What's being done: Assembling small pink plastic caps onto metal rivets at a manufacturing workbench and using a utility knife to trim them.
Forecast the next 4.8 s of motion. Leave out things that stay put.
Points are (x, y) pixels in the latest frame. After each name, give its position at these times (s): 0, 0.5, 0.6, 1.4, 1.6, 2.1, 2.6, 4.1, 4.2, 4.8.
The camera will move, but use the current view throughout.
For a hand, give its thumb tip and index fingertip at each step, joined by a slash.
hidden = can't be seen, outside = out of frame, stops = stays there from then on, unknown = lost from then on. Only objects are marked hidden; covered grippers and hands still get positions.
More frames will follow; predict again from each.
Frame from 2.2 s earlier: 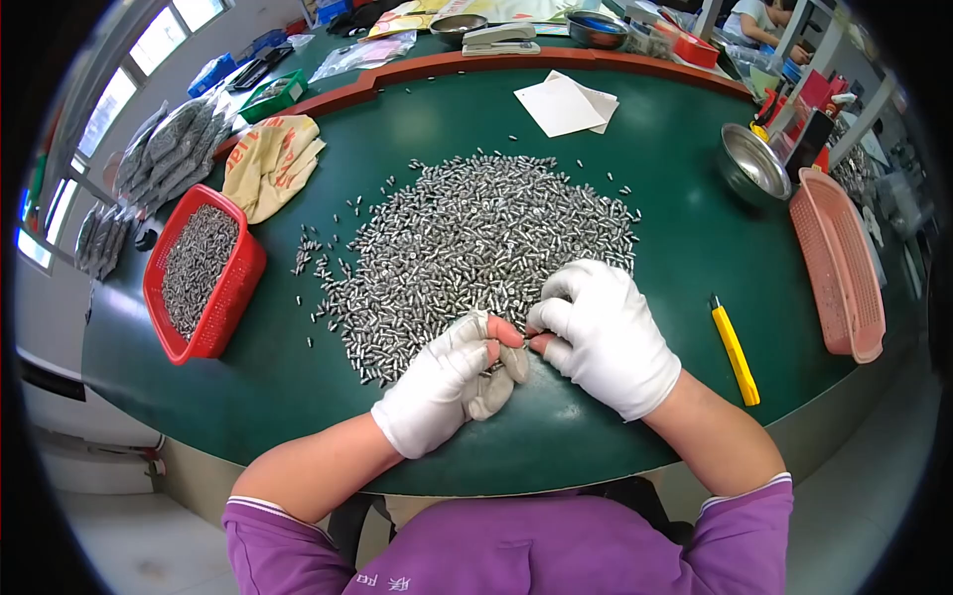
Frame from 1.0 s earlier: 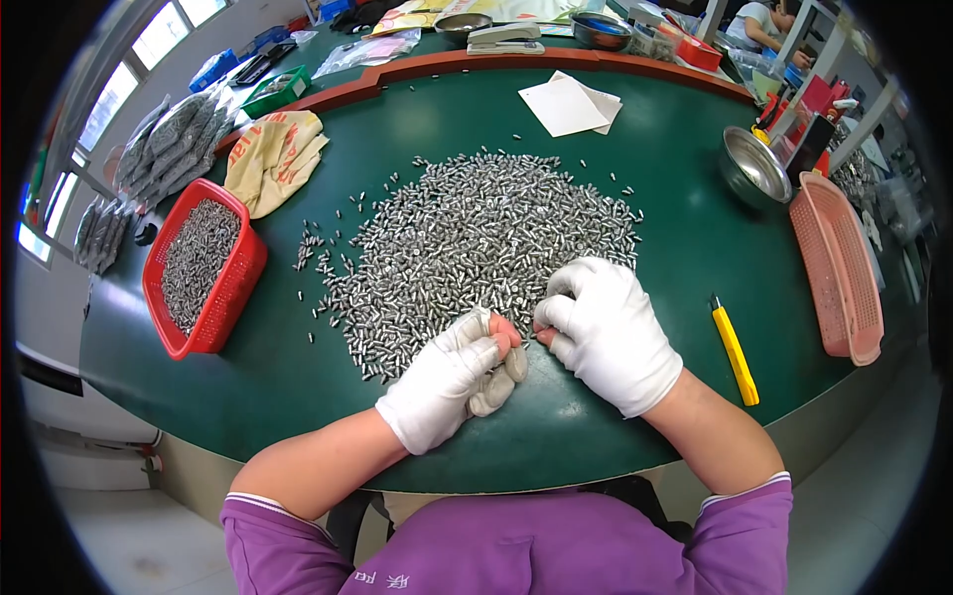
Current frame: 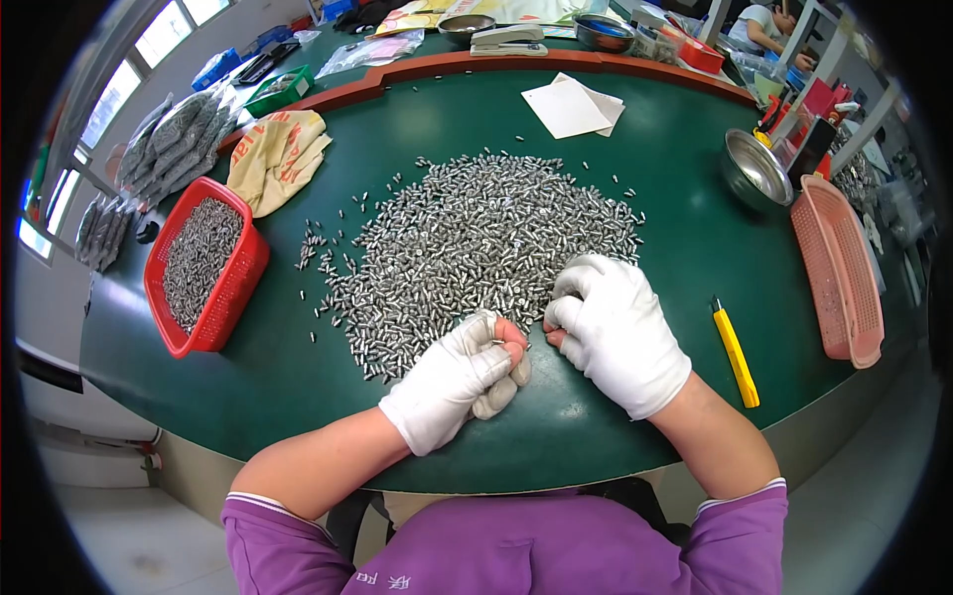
right hand: (560, 331)/(564, 321) (548, 329)/(551, 313) (550, 324)/(554, 311) (537, 342)/(538, 322) (551, 326)/(549, 309) (551, 332)/(551, 316) (554, 323)/(553, 311) (538, 355)/(544, 334) (537, 357)/(542, 337) (544, 340)/(546, 324)

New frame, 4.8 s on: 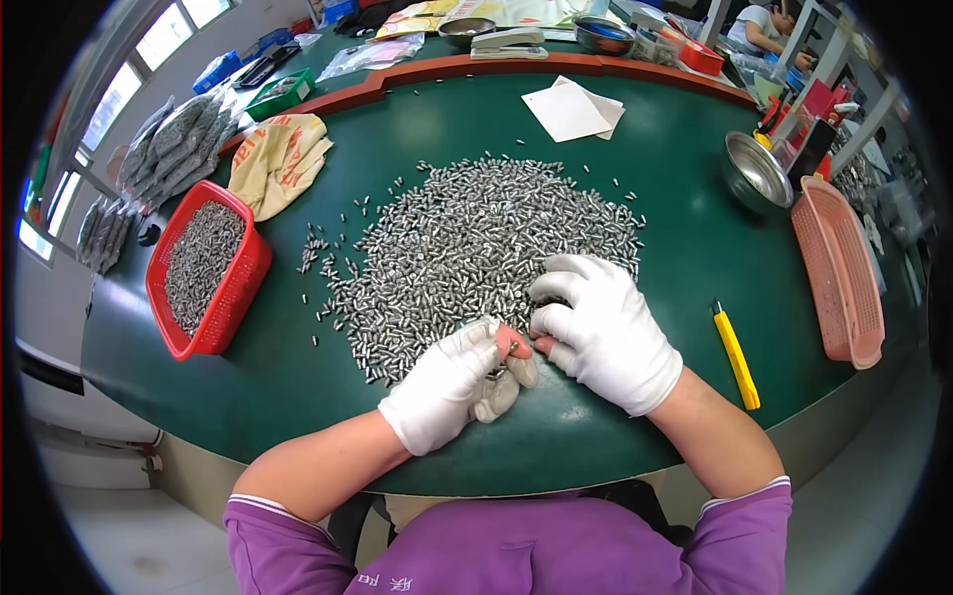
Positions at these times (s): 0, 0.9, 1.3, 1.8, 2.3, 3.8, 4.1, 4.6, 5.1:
right hand: (545, 343)/(547, 327) (554, 333)/(554, 318) (563, 342)/(562, 323) (551, 343)/(554, 321) (550, 348)/(547, 327) (540, 348)/(544, 335) (544, 348)/(545, 329) (720, 173)/(732, 170) (743, 183)/(749, 175)

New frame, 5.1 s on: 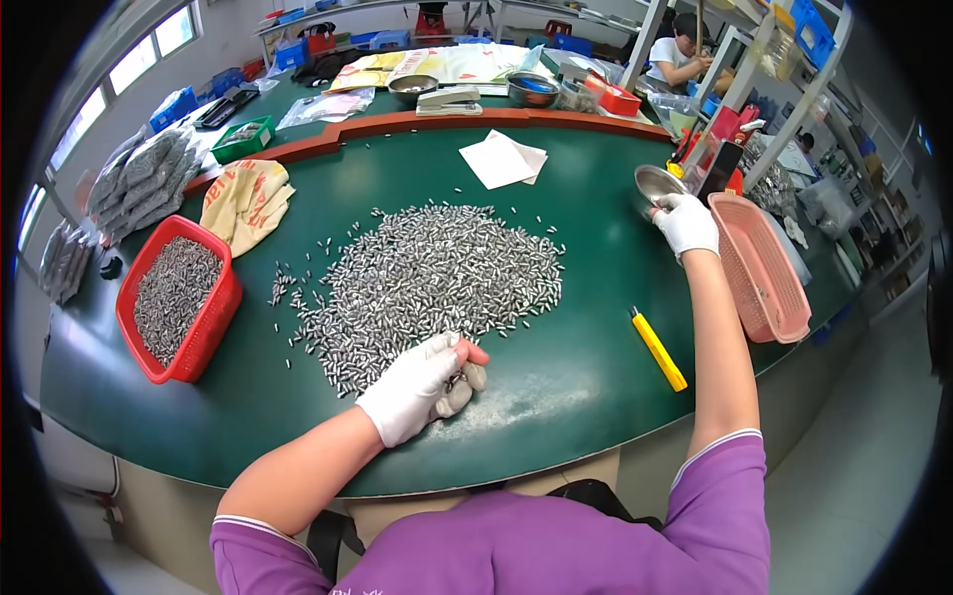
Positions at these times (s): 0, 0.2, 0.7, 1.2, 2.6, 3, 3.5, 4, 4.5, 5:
yellow utility knife: (658, 350) (658, 350) (658, 350) (658, 350) (658, 350) (628, 300) (557, 296) (596, 255) (611, 257) (611, 257)
steel bowl: (661, 192) (658, 194) (636, 209) stops
right hand: (656, 208)/(662, 201) (653, 215)/(660, 210) (577, 243)/(563, 223) (583, 289)/(560, 269) (681, 399)/(701, 369) (622, 310)/(628, 290) (555, 305)/(563, 285) (594, 269)/(602, 248) (513, 223)/(507, 202) (500, 302)/(504, 250)

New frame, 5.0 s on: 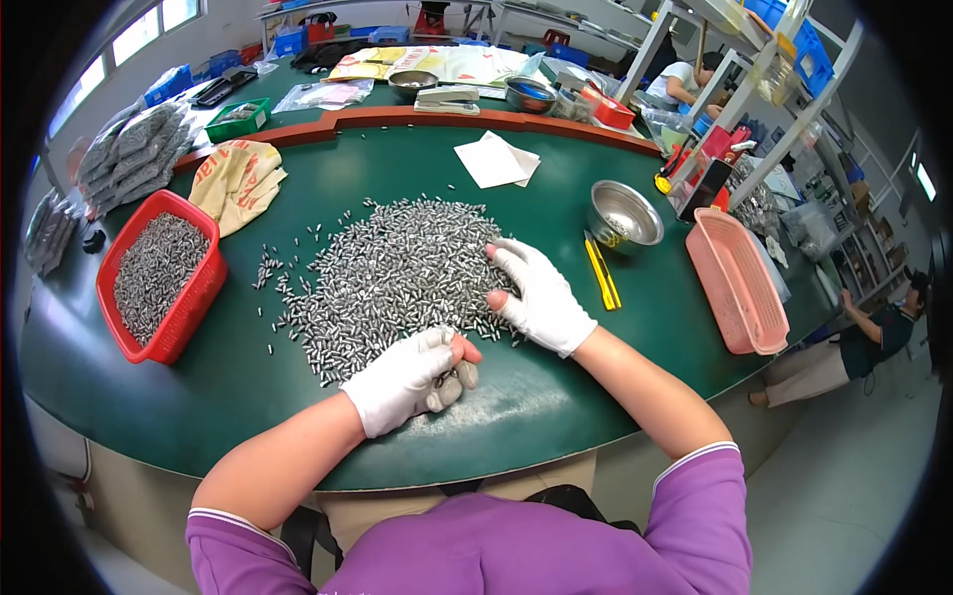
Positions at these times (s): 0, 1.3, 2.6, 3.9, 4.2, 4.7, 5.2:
left hand: (461, 344)/(472, 360) (483, 425)/(495, 442) (454, 354)/(465, 370) (461, 359)/(466, 366) (461, 352)/(464, 350) (460, 348)/(458, 347) (421, 311)/(434, 311)
right hand: (485, 300)/(490, 248) (550, 293)/(544, 280) (522, 318)/(526, 312) (524, 296)/(527, 287) (492, 336)/(492, 322) (478, 355)/(478, 340) (481, 343)/(479, 329)

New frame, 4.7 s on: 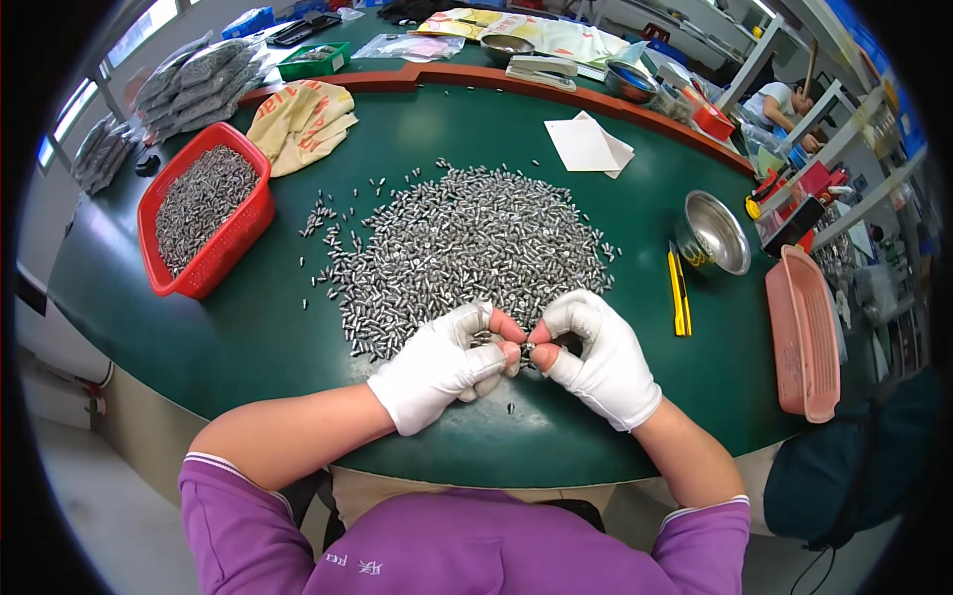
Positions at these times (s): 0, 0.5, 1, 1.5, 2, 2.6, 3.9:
left hand: (515, 346)/(513, 343) (480, 297)/(495, 298) (487, 315)/(503, 307) (514, 341)/(521, 341) (517, 352)/(512, 355) (517, 354)/(513, 364) (507, 345)/(504, 344)

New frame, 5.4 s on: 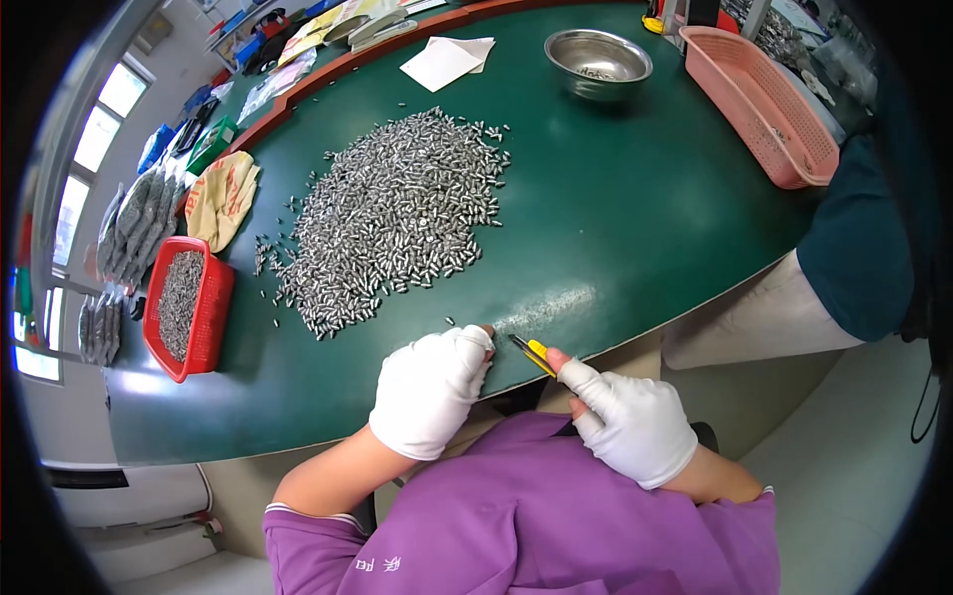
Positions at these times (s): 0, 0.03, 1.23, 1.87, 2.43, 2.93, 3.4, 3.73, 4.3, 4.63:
yellow utility knife: (548, 363) (546, 364) (532, 370) (530, 365) (530, 363) (636, 201) (642, 194) stops
left hand: (485, 355)/(483, 343) (483, 356)/(482, 344) (485, 360)/(472, 357) (480, 366)/(479, 358) (486, 365)/(478, 363) (439, 302)/(438, 307) (382, 238)/(386, 258) (380, 239)/(393, 262) (393, 265)/(395, 259) (392, 262)/(405, 261)
right hand: (583, 402)/(555, 351) (585, 403)/(556, 351) (571, 420)/(538, 358) (582, 409)/(533, 358) (573, 409)/(534, 358) (654, 248)/(627, 197) (471, 221)/(451, 197) (467, 211)/(459, 202) (513, 215)/(513, 207) (499, 225)/(504, 218)

